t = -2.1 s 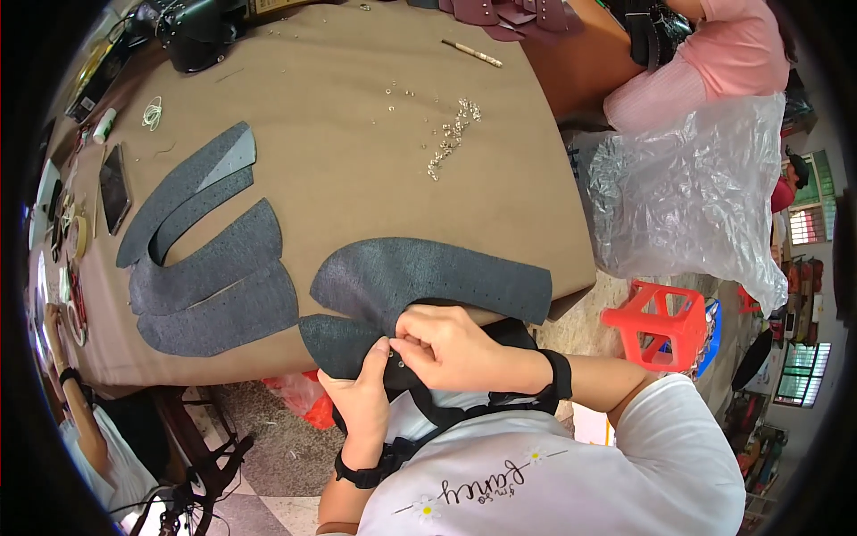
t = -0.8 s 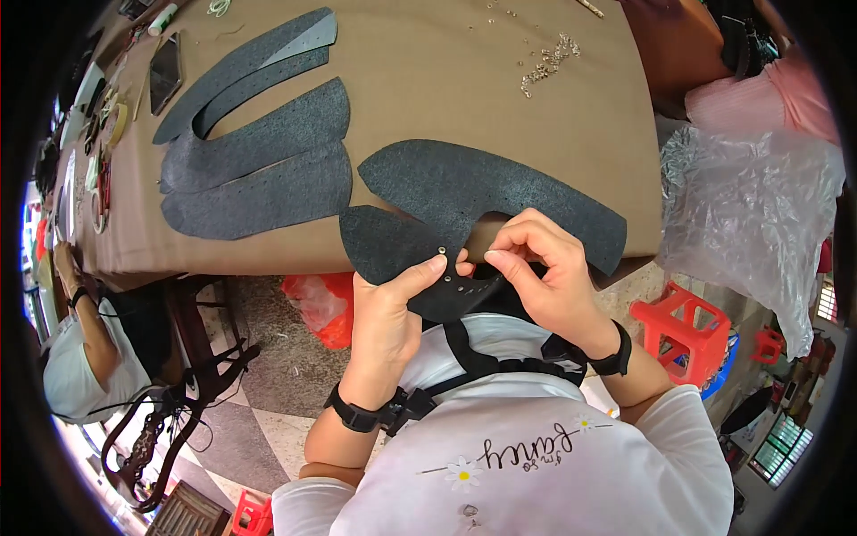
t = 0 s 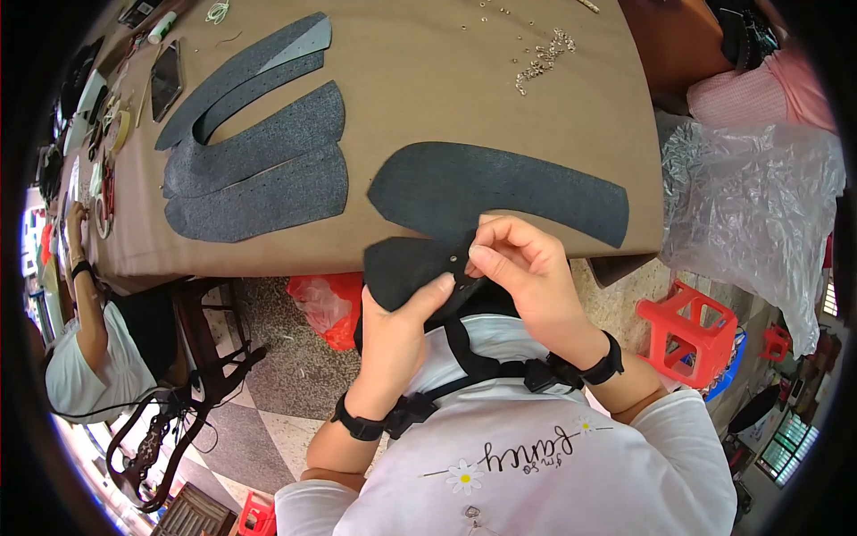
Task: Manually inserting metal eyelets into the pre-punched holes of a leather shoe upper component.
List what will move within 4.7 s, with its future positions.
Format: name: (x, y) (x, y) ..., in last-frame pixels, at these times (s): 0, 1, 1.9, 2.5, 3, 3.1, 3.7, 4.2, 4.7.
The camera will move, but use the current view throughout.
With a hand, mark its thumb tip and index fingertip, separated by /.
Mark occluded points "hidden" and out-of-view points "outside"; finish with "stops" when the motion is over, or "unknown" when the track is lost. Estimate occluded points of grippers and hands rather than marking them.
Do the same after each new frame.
dark U-shaped leather shoe upper with eyelets: (439, 241) (462, 273) (466, 278) (464, 255) (457, 261) (456, 263) (468, 270) (466, 249) (529, 242)
small metal eyelet: (471, 247) (497, 281) (490, 278) (486, 277) (473, 269) (472, 269) (490, 267) hidden hidden
small metal eyelet: hidden hidden hidden hidden (517, 95) (518, 94) (499, 255) (497, 253) hidden
left hand: (443, 282)/(430, 253) (467, 294)/(464, 259) (482, 299)/(483, 277) (476, 277)/(469, 258) (444, 262)/(435, 232) (437, 259)/(433, 228) (443, 256)/(454, 242) (482, 264)/(477, 245) (501, 291)/(502, 277)
right hand: (474, 258)/(475, 256) (500, 284)/(504, 284) (499, 283)/(520, 289) (491, 281)/(507, 285) (531, 97)/(531, 99) (531, 96)/(530, 96) (504, 262)/(510, 260) (502, 256)/(511, 255) (522, 265)/(532, 272)

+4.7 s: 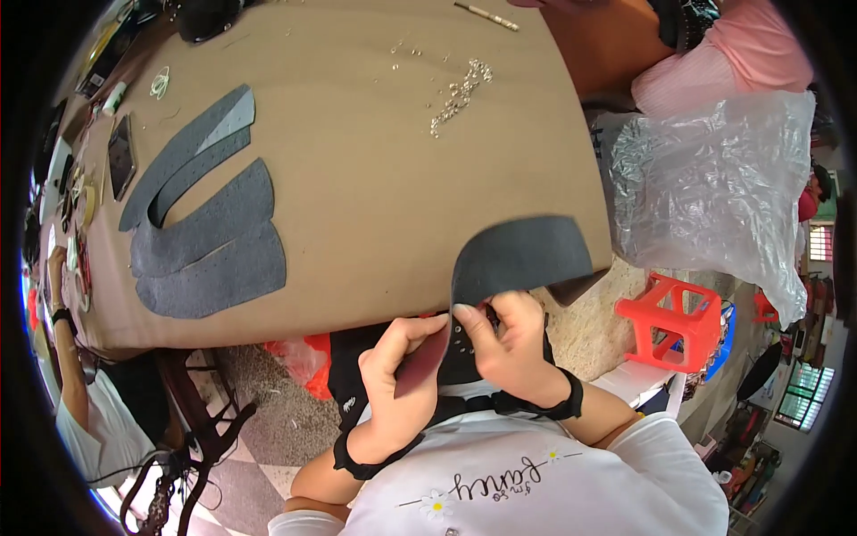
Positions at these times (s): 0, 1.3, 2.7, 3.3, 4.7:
dark U-shaped leather shoe upper with eyelets: (462, 288) (387, 334) (388, 354) (401, 363) (403, 369)
left hand: (440, 340)/(439, 327) (365, 328)/(360, 299) (369, 340)/(378, 319) (375, 348)/(370, 316) (383, 356)/(384, 332)
right hand: (459, 310)/(471, 315) (442, 170)/(451, 167) (390, 327)/(395, 325) (385, 328)/(407, 321) (398, 339)/(411, 331)

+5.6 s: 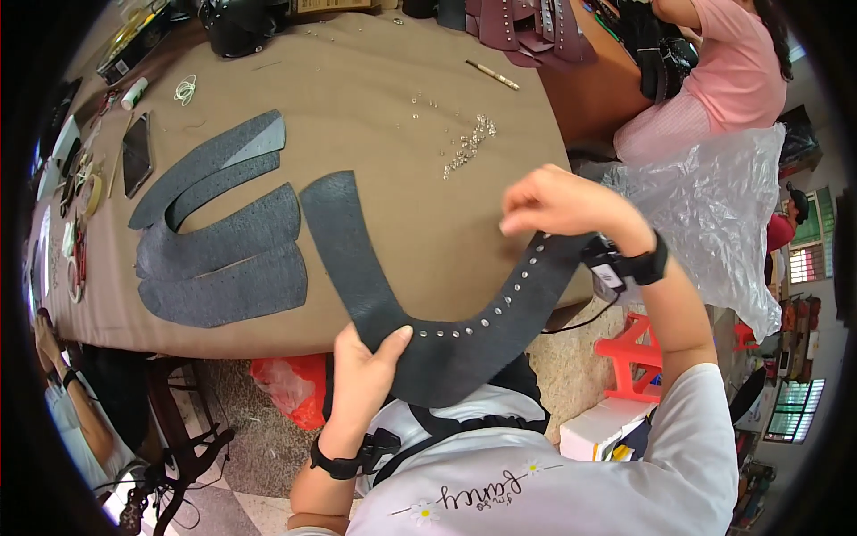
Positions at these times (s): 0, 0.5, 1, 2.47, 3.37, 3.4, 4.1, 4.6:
dark U-shaped leather shoe upper with eyelets: (439, 364) (432, 367) (431, 364) (424, 361) (440, 361) (439, 361) (440, 360) (419, 366)
small metal eyelet: (439, 334) (422, 336) (426, 332) hidden (433, 336) (432, 336) hidden hidden
small metal eyelet: (423, 334) (406, 330) (412, 327) hidden (417, 332) (417, 331) hidden hidden
small metal eyelet: hidden (445, 180) (423, 319) hidden (403, 320) (404, 320) (408, 320) hidden
small metal eyelet: hidden hidden hidden hidden (447, 171) (446, 170) (442, 291) (409, 319)
left hand: (403, 330)/(400, 308) (391, 319)/(390, 292) (391, 323)/(398, 303) (401, 338)/(413, 321) (393, 321)/(390, 290) (393, 321)/(391, 289) (392, 318)/(402, 295) (399, 331)/(406, 312)
right hand: (512, 234)/(520, 222) (450, 181)/(456, 179) (432, 312)/(437, 306) (422, 326)/(429, 312) (455, 173)/(458, 169) (455, 173)/(458, 170) (449, 293)/(452, 288) (416, 318)/(420, 314)

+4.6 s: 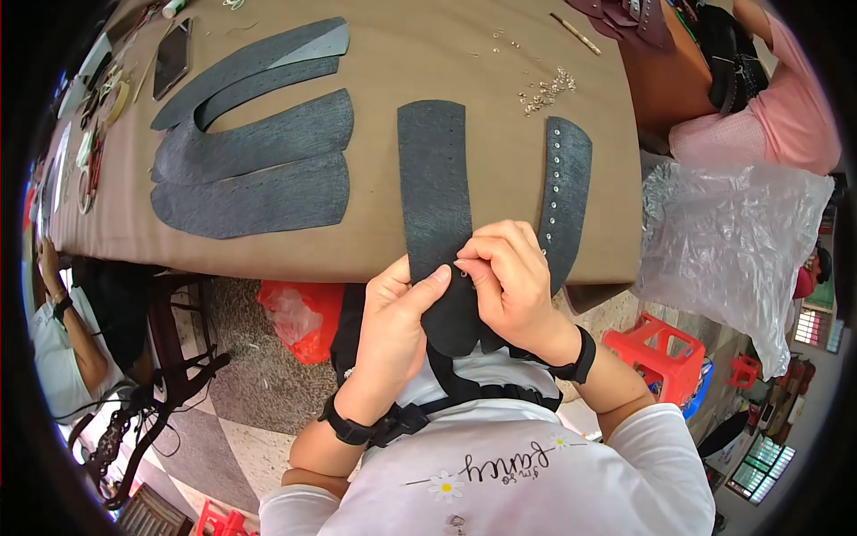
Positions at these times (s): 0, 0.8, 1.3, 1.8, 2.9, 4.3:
dark U-shaped leather shoe upper with eyelets: (458, 315) (464, 311) (490, 313) (486, 309) (492, 306) (503, 305)
small metal eyelet: hidden hidden (452, 266) (456, 262) (461, 275) (483, 274)
small metal eyelet: (457, 260) (450, 254) (446, 250) (451, 245) (453, 261) (476, 260)
small metal eyelet: hidden hidden (522, 117) (490, 224) (449, 243) (474, 243)
left hand: (443, 271)/(455, 252) (443, 275)/(450, 250) (438, 260)/(442, 225) (441, 247)/(451, 223) (441, 271)/(445, 227) (457, 234)/(472, 213)
right hand: (464, 260)/(471, 257) (477, 246)/(491, 242) (533, 123)/(533, 122) (502, 214)/(509, 212) (472, 213)/(482, 205) (498, 221)/(503, 217)

